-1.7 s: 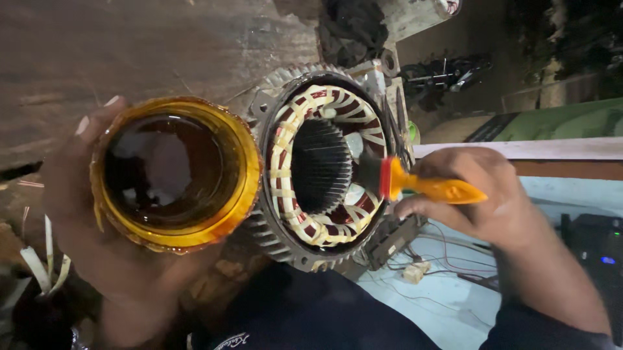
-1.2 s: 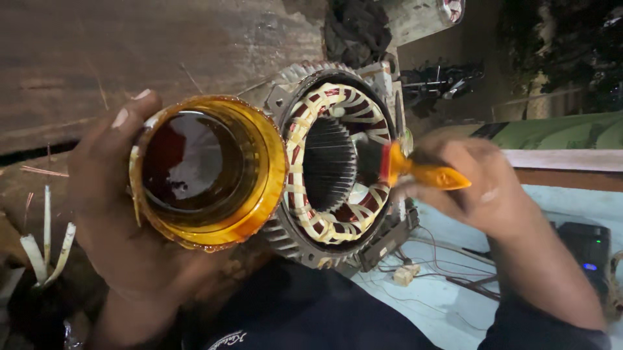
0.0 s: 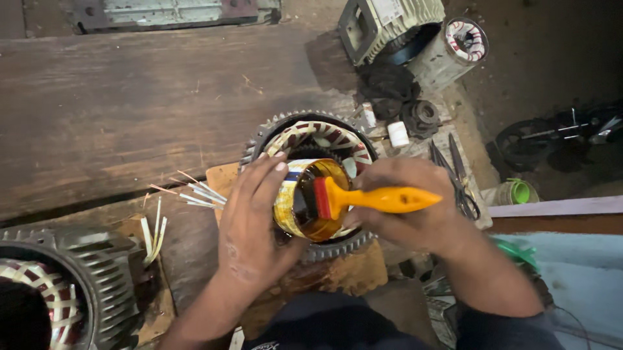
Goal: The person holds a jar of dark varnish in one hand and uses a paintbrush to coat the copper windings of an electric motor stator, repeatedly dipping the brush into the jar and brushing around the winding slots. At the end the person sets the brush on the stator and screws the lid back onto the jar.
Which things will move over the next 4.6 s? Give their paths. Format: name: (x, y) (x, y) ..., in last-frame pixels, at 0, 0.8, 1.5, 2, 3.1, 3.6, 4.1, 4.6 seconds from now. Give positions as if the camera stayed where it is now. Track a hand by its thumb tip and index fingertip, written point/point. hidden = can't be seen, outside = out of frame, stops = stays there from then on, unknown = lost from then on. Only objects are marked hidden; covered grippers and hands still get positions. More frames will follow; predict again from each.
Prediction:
open amber varnish jar: (308, 199) (300, 186) (177, 199) (183, 203) (227, 268) (279, 296) (316, 254) (329, 248)
orange-handled paintbrush: (358, 198) (447, 168) (422, 189) (390, 184) (347, 152) (353, 149) (452, 148) (366, 203)
left hand: (300, 232)/(282, 167) (298, 215)/(267, 153) (235, 223)/(135, 193) (234, 234)/(139, 196) (262, 279)/(172, 259) (305, 304)/(233, 296) (329, 271)/(275, 258) (337, 265)/(294, 248)
right hand: (351, 219)/(367, 184) (499, 178)/(495, 156) (424, 197)/(441, 177) (391, 199)/(395, 173) (355, 167)/(352, 149) (353, 158)/(349, 143) (477, 137)/(476, 115) (360, 206)/(364, 186)

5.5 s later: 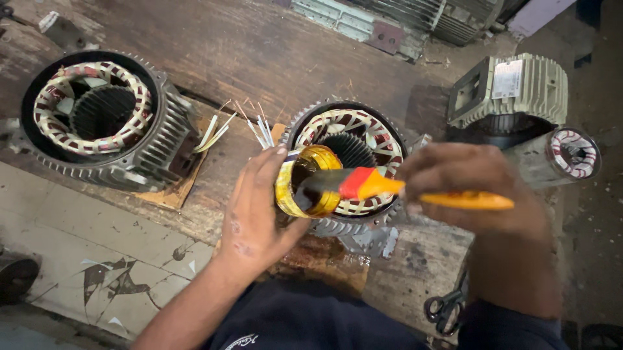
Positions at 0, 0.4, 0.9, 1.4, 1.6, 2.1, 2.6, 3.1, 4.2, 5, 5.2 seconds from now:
open amber varnish jar: (307, 182) (303, 175) (251, 179) (242, 196) (248, 200) (240, 211) (273, 222) (307, 216) (304, 212) (270, 196) (250, 203)
orange-handled paintbrush: (397, 188) (465, 159) (412, 135) (382, 142) (377, 139) (387, 137) (422, 142) (355, 204) (426, 183) (432, 136) (387, 139)
left hand: (304, 214)/(280, 150) (301, 208)/(271, 143) (272, 204)/(214, 153) (264, 214)/(207, 173) (267, 220)/(211, 175) (257, 235)/(205, 188) (276, 255)/(243, 198) (308, 248)/(277, 184) (298, 245)/(276, 181) (276, 224)/(236, 168) (264, 228)/(219, 176)
right hand: (420, 209)/(405, 204) (492, 164)/(485, 144) (427, 142)/(425, 129) (388, 154)/(378, 137) (382, 153)/(382, 139) (394, 151)/(386, 137) (450, 144)/(450, 133) (361, 203)/(359, 187) (459, 188)/(449, 173) (466, 136)/(461, 127) (402, 148)/(401, 136)

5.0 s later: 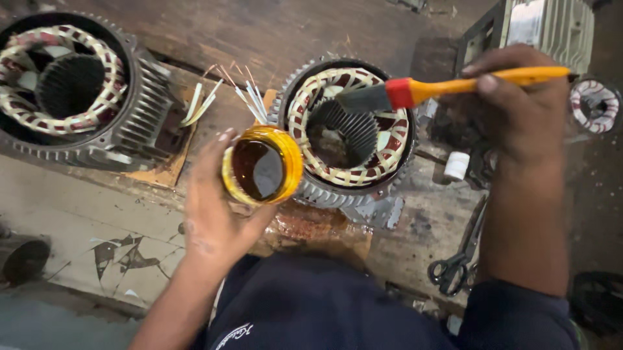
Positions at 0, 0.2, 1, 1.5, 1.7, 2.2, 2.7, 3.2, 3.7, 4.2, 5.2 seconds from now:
open amber varnish jar: (262, 166) (242, 175) (238, 180) (231, 185) (232, 182) (253, 168) (270, 168) (269, 167) (265, 165) (216, 163) (205, 161)
orange-handled paintbrush: (443, 87) (390, 94) (358, 96) (365, 104) (352, 103) (446, 70) (320, 143) (370, 109) (391, 166) (412, 123) (378, 127)
left hand: (271, 195)/(220, 137) (260, 200)/(203, 146) (254, 204)/(200, 153) (254, 207)/(194, 156) (255, 207)/(198, 153) (271, 193)/(218, 134) (285, 191)/(233, 134) (283, 196)/(230, 134) (283, 196)/(225, 133) (256, 189)/(179, 136) (245, 183)/(172, 139)
right hand: (483, 85)/(477, 76) (408, 104)/(406, 90) (375, 111)/(372, 95) (378, 118)/(368, 106) (374, 122)/(365, 108) (470, 59)/(469, 46) (326, 155)/(324, 123) (393, 98)/(394, 78) (441, 186)/(413, 172) (445, 109)/(434, 104) (367, 120)/(358, 131)

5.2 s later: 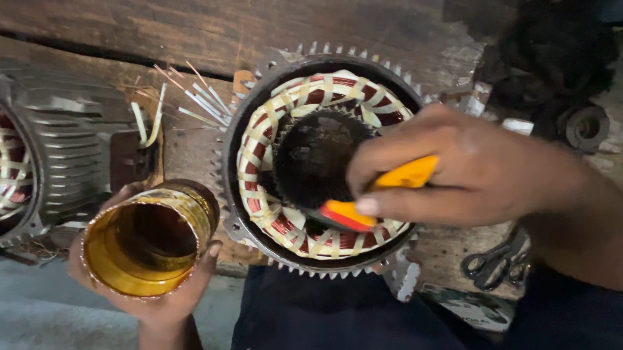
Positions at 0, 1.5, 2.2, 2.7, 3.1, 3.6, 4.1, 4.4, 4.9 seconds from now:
open amber varnish jar: (150, 240) (157, 247) (174, 222) (168, 212) (168, 242) (160, 233) (170, 215) (170, 204) (162, 178)
orange-handled paintbrush: (370, 199) (375, 154) (403, 170) outside (195, 288) (303, 279) (268, 327) (355, 337) (413, 179)
left hand: (214, 242)/(94, 232) (208, 263)/(97, 223) (201, 254)/(125, 181) (197, 241)/(98, 168) (193, 249)/(83, 212) (185, 246)/(75, 205) (193, 238)/(94, 177) (192, 232)/(97, 164) (184, 207)/(107, 138)
right hand: (347, 202)/(341, 197) (339, 124)/(370, 97) (384, 128)/(429, 120) unknown

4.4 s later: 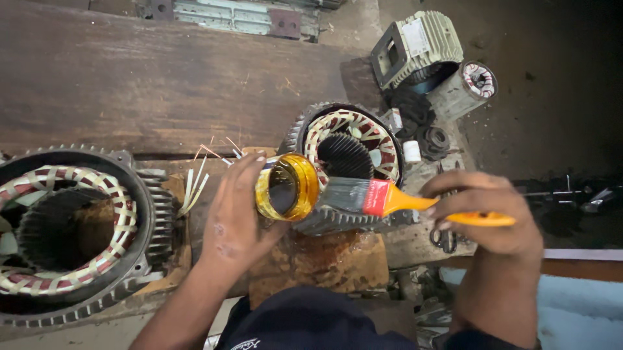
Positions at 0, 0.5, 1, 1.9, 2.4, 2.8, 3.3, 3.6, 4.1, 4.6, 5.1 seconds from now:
open amber varnish jar: (286, 187) (258, 191) (240, 194) (260, 201) (266, 206) (266, 212) (266, 215) (268, 219) (272, 229) (282, 230) (343, 246)
orange-handled paintbrush: (414, 203) (391, 150) (359, 145) (369, 151) (387, 148) (380, 144) (395, 151) (414, 157) (432, 150) (480, 198) (382, 228)
left hand: (287, 219)/(260, 159) (266, 217)/(233, 164) (253, 220)/(215, 169) (267, 229)/(237, 171) (276, 235)/(241, 179) (274, 239)/(241, 185) (276, 245)/(241, 189) (279, 249)/(244, 191) (282, 257)/(249, 199) (294, 256)/(258, 200) (347, 267)/(320, 226)
right hand: (451, 223)/(438, 211) (413, 143)/(413, 137) (368, 144)/(375, 140) (380, 155)/(391, 154) (390, 143)/(399, 148) (391, 144)/(404, 155) (398, 147)/(408, 148) (420, 138)/(434, 138) (446, 127)/(460, 128) (535, 198)/(532, 191) (391, 225)/(386, 215)

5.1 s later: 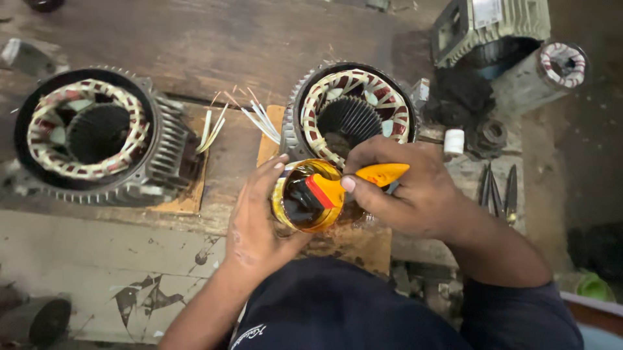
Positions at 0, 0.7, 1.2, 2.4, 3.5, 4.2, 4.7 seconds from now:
open amber varnish jar: (307, 196) (330, 207) (321, 197) (276, 190) (268, 187) (268, 179) (263, 178)
orange-handled paintbrush: (346, 185) (436, 159) (442, 203) (446, 147) (439, 86) (446, 84) (414, 51)
left hand: (314, 223)/(277, 165) (330, 232)/(302, 184) (327, 225)/(289, 173) (295, 208)/(246, 168) (291, 208)/(239, 166) (293, 200)/(239, 156) (292, 198)/(234, 154)
right hand: (355, 183)/(353, 172) (467, 143)/(469, 133) (487, 228)/(469, 217) (463, 151)/(457, 137) (455, 91)/(450, 77) (449, 84)/(450, 71) (414, 51)/(417, 36)

